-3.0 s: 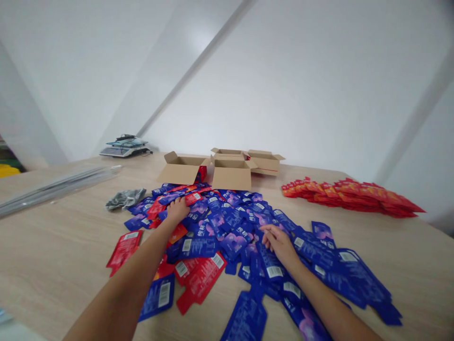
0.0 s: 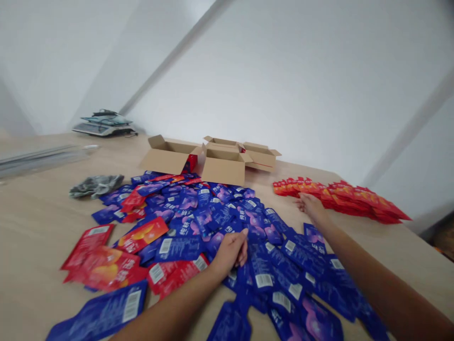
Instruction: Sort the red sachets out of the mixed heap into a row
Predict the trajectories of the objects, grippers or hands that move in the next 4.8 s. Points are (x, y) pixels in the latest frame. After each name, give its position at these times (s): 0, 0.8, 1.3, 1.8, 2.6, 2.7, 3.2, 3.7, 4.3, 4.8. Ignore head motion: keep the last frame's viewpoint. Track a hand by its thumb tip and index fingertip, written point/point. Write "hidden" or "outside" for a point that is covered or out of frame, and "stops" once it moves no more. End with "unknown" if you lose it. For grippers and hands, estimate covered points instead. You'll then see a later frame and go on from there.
red sachet: (143, 235) (157, 227) (224, 224) (260, 225) (259, 224) (280, 200) (280, 183) (264, 187) stops
red sachet: (190, 276) (190, 276) (190, 276) (190, 276) (190, 276) (190, 276) (190, 276) (190, 276) (190, 276) (186, 290)
left hand: (246, 229)/(244, 254) (156, 232)/(160, 218) (221, 202)/(214, 201) (245, 228)/(241, 233) (252, 231)/(254, 252) (253, 232)/(256, 253) (253, 235)/(254, 257) (252, 236)/(254, 258) (249, 229)/(251, 246) (180, 325)/(187, 265)
right hand: (299, 197)/(297, 196) (266, 239)/(260, 236) (248, 243)/(243, 234) (271, 223)/(269, 229) (263, 224)/(258, 229) (282, 204)/(281, 213) (286, 184)/(289, 190) (265, 188)/(262, 188) (259, 202)/(258, 195) (228, 338)/(214, 286)

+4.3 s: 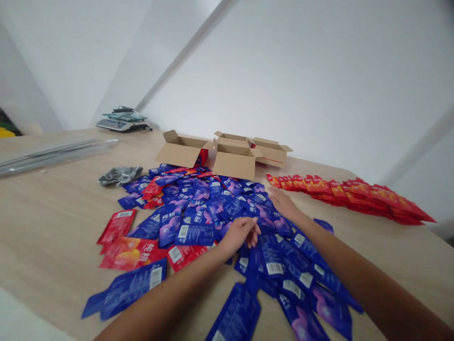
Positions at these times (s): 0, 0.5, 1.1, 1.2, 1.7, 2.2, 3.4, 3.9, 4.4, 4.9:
red sachet: (199, 254) (201, 270) (216, 229) (221, 228) (225, 232) (256, 209) (276, 179) hidden hidden hidden
red sachet: (133, 254) (133, 254) (118, 266) (119, 262) (126, 262) stops
blue sachet: (236, 315) (236, 315) (243, 277) (244, 275) (248, 277) stops
left hand: (259, 218)/(260, 235) (197, 296)/(201, 248) (214, 238)/(221, 218) (216, 238)/(226, 218) (238, 230)/(244, 211) (254, 213)/(251, 218) (252, 214)/(253, 224) (252, 215)/(254, 226) (249, 213)/(252, 222) (222, 188)/(226, 187)
right hand: (269, 195)/(267, 188) (239, 308)/(226, 266) (247, 278)/(240, 258) (250, 266)/(242, 247) (240, 239)/(234, 228) (260, 217)/(255, 219) (284, 178)/(284, 180) (264, 180)/(265, 177) (263, 179)/(264, 175) (240, 206)/(239, 197)

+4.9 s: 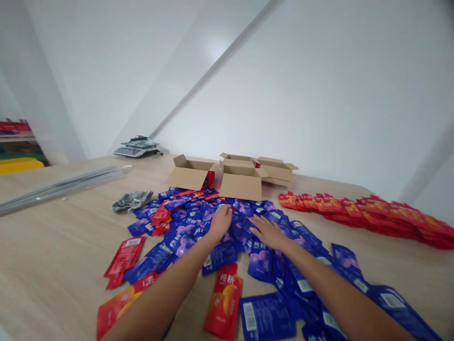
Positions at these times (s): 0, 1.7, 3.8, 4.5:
red sachet: (211, 197) (242, 203) (288, 198) hidden
red sachet: hidden hidden (258, 229) (267, 223)
left hand: (232, 210)/(235, 209) (242, 206)/(243, 203) (255, 221)/(261, 232) (267, 223)/(275, 232)
right hand: (251, 229)/(249, 220) (276, 239)/(272, 231) (290, 207)/(288, 208) (268, 225)/(273, 226)

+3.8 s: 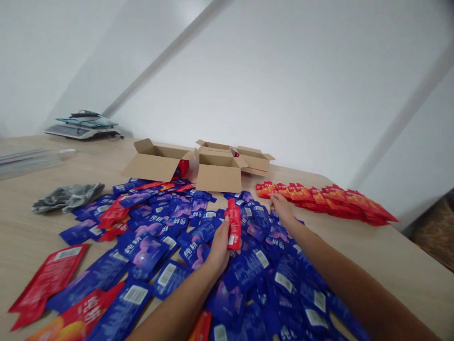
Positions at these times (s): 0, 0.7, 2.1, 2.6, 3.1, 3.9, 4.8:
red sachet: (233, 226) (243, 219) (266, 192) hidden hidden hidden hidden
red sachet: hidden hidden hidden (162, 188) (170, 187) (248, 222) (249, 238)
red sachet: hidden hidden hidden hidden hidden (244, 222) (247, 241)
left hand: (230, 217)/(237, 229) (243, 220)/(251, 228) (242, 224)/(240, 228) (163, 195)/(161, 192) (178, 191)/(170, 184) (236, 223)/(248, 219) (237, 239)/(251, 224)
right hand: (266, 200)/(265, 201) (244, 221)/(249, 222) (269, 211)/(265, 208) (255, 239)/(248, 238) (256, 237)/(248, 237) (263, 226)/(252, 228) (246, 250)/(247, 231)

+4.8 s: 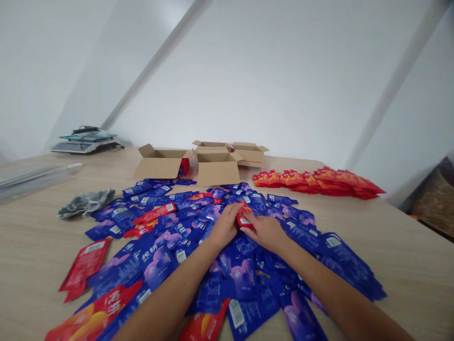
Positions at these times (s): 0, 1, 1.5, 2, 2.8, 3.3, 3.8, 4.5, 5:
red sachet: (245, 218) (252, 198) hidden hidden hidden hidden hidden hidden hidden
red sachet: (243, 221) (239, 215) (240, 212) (241, 215) (237, 202) (280, 173) (296, 179) hidden hidden
red sachet: (201, 196) (201, 196) (201, 196) (201, 196) (201, 196) (201, 196) (201, 196) (200, 196) (225, 196)
left hand: (236, 221)/(245, 206) (228, 199)/(234, 212) (230, 203)/(234, 213) (235, 212)/(236, 211) (242, 210)/(239, 210) (242, 210)/(241, 210) (242, 210)/(242, 212) (218, 201)/(216, 204) (219, 198)/(222, 198)
right hand: (243, 228)/(243, 213) (263, 195)/(262, 203) unknown

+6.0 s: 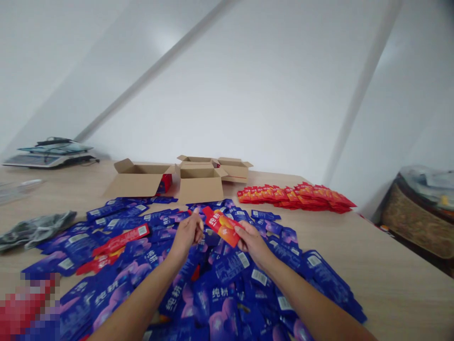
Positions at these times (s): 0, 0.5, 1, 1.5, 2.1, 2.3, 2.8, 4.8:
red sachet: (223, 226) (281, 195) hidden hidden hidden hidden hidden hidden
red sachet: (196, 273) (196, 273) (196, 273) (196, 273) (192, 278) (184, 268) (206, 235) hidden
left hand: (202, 212)/(202, 229) (199, 232)/(203, 248) (200, 234)/(204, 247) (188, 266)/(196, 251) (194, 279)/(193, 272) (192, 245)/(191, 246) (193, 219)/(189, 223) (219, 249)/(216, 272)
right hand: (238, 225)/(236, 232) (280, 193)/(281, 197) (270, 195)/(272, 197) (206, 298)/(196, 292) (215, 286)/(212, 285) (218, 284)/(211, 275) (218, 250)/(219, 254) unknown

